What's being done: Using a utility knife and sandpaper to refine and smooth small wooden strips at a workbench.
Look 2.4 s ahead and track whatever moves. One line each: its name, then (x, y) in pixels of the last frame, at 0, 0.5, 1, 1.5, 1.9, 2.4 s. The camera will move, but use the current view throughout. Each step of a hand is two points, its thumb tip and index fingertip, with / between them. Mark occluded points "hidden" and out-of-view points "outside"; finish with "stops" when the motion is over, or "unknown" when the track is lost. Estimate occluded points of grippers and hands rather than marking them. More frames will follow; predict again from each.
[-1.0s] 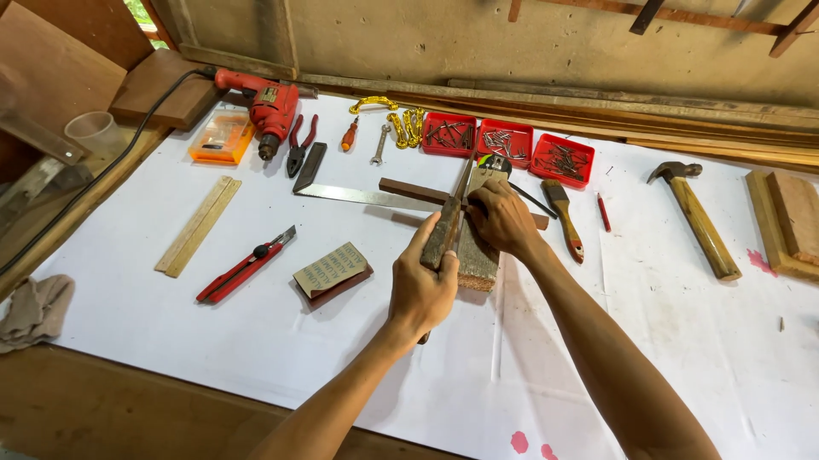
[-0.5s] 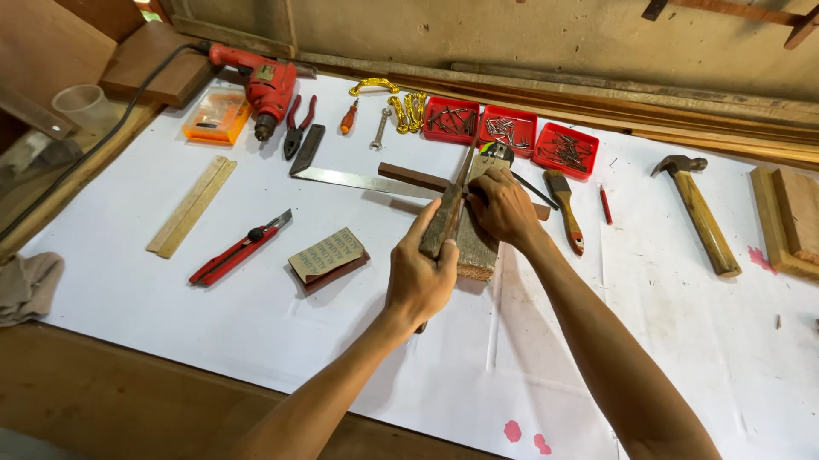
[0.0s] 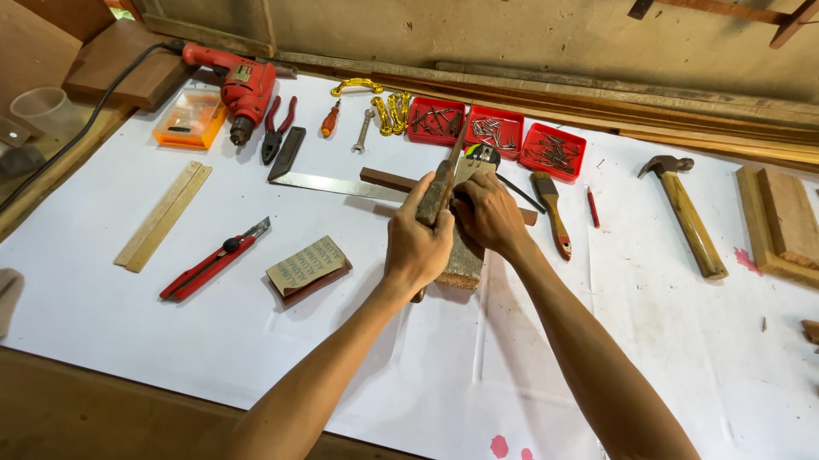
hand saw with wooden handle: (443, 183) (426, 186) (425, 207) (433, 234) (433, 220) (432, 201)
dark brown wooden strip: (448, 195) (452, 205) (467, 209) (469, 208) (469, 208) (461, 204)
left hand: (444, 211)/(429, 172) (416, 233)/(405, 190) (423, 247)/(409, 199) (429, 277)/(423, 230) (432, 256)/(425, 215) (432, 232)/(422, 191)
right hand: (455, 202)/(460, 194) (454, 216)/(461, 201) (463, 216)/(476, 208) (456, 210)/(475, 210) (457, 212)/(473, 212) (451, 210)/(466, 207)

